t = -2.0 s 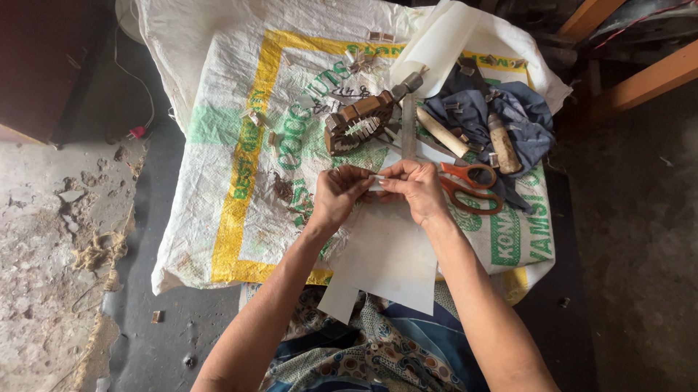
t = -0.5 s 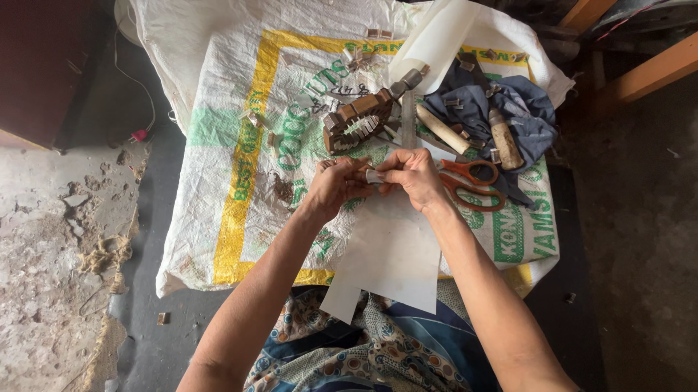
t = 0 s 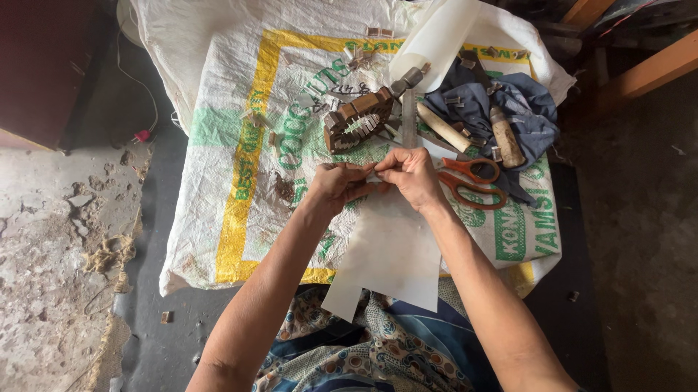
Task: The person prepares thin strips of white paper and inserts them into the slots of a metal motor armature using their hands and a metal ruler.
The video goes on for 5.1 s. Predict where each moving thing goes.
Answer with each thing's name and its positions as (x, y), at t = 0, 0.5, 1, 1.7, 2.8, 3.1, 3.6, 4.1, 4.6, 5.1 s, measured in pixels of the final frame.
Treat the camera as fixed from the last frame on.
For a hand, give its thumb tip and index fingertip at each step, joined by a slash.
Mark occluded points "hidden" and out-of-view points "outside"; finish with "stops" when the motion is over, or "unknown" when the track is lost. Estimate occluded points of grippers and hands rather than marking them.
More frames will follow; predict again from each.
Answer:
small folded white paper strip: (373, 176) (372, 176) (373, 173) (375, 172) (370, 172) (369, 170) (370, 170) (371, 170) (370, 168) (366, 164)
right hand: (379, 174)/(377, 170) (379, 173)/(376, 170) (379, 169)/(377, 168) (384, 168)/(383, 165) (391, 177)/(376, 171) (388, 181)/(374, 170) (386, 177)/(373, 172) (374, 174)/(373, 170) (371, 169)/(375, 166) (369, 164)/(375, 165)

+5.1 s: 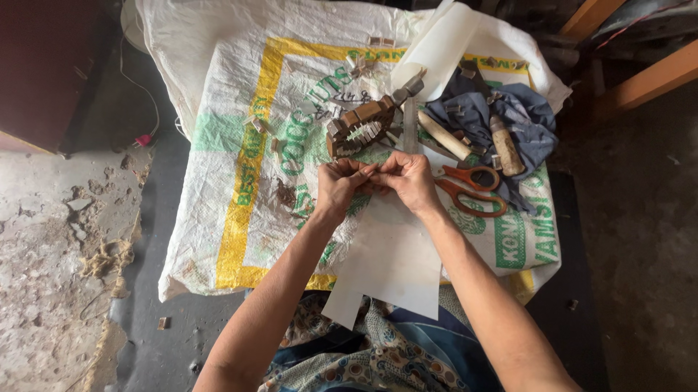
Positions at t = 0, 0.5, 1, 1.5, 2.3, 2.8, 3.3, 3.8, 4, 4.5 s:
small folded white paper strip: (372, 174) (370, 162) (373, 155) (371, 153) (372, 152) (372, 152) (370, 155) (368, 158) (368, 162) (371, 155)
left hand: (370, 166)/(371, 171) (374, 130)/(352, 105) (397, 120)/(399, 105) stops
right hand: (374, 175)/(380, 176) (378, 159)/(376, 163) (375, 154)/(377, 154) (379, 154)/(377, 156) (368, 157)/(371, 148) (377, 153)/(378, 157) (377, 154)/(379, 153) (371, 155)/(374, 157) (364, 161)/(374, 159) (373, 157)/(377, 152)

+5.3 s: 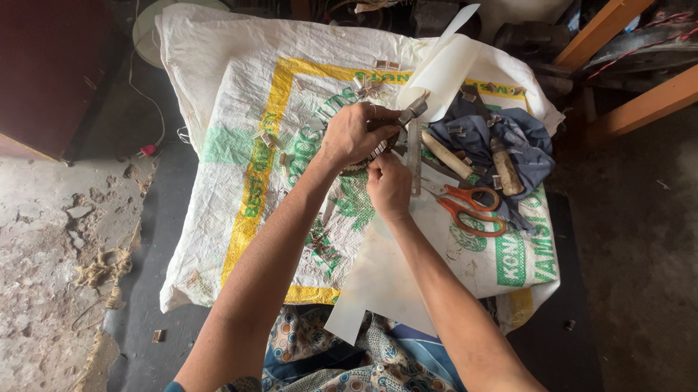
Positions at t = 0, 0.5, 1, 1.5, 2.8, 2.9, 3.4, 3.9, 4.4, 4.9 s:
left hand: (397, 130)/(398, 116) (397, 130)/(397, 117) (396, 131)/(398, 116) (396, 131)/(397, 115) (396, 131)/(398, 118) (395, 130)/(397, 118) (397, 131)/(398, 118) (398, 130)/(398, 116) (388, 121)/(389, 109) (385, 120)/(386, 108)

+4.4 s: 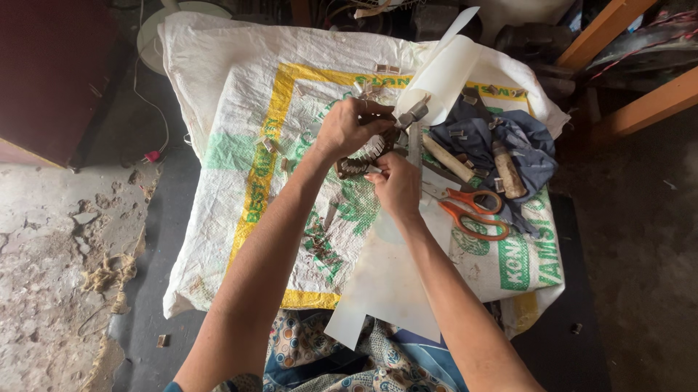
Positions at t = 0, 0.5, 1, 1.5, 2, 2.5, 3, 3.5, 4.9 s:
small folded white paper strip: (374, 171) (379, 172) (372, 165) (371, 166) (371, 164) (372, 189) stops
orange-handled scissors: (454, 204) (454, 204) (454, 204) (454, 204) (454, 204) (454, 204) (457, 206) (437, 208) (438, 209)
right hand: (371, 171)/(378, 164) (380, 169)/(379, 167) (372, 167)/(374, 166) (372, 166)/(373, 166) (371, 165)/(372, 167) (384, 188)/(396, 171) (440, 190)/(437, 176) (416, 199)/(423, 191) (398, 180)/(402, 185)

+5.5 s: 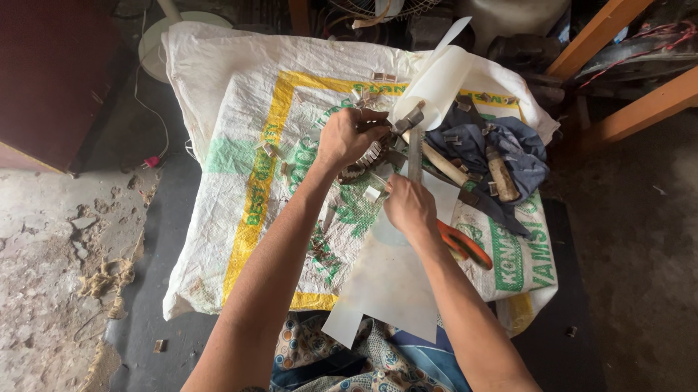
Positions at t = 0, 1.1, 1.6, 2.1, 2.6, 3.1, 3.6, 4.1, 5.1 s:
orange-handled scissors: (430, 220) (408, 213) (404, 224) (401, 222) (431, 225) (438, 207) stops
left hand: (386, 131)/(383, 118) (386, 131)/(383, 116) (385, 130)/(384, 117) (389, 131)/(387, 118) (386, 129)/(385, 117) (388, 132)/(387, 119) (354, 154)/(343, 143) (363, 190)/(362, 193) (365, 188)/(368, 189)
right hand: (400, 191)/(394, 187) (375, 181)/(375, 182) (367, 188)/(366, 188) (364, 188)/(364, 192) (395, 198)/(392, 180) (393, 162)/(409, 155) (376, 189)/(379, 193) (371, 200)/(369, 190) (373, 194)/(373, 196)

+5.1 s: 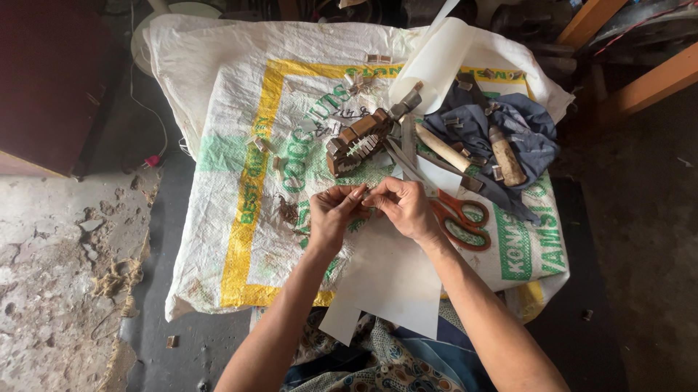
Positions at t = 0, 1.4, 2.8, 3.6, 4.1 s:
small folded white paper strip: (365, 196) (365, 167) stops
left hand: (359, 190)/(363, 190) (345, 191)/(325, 151) (350, 181)/(335, 176) stops
right hand: (367, 197)/(368, 198) (368, 167)/(365, 167) (369, 166)/(365, 167) (364, 166)/(365, 167) (372, 168)/(367, 167)

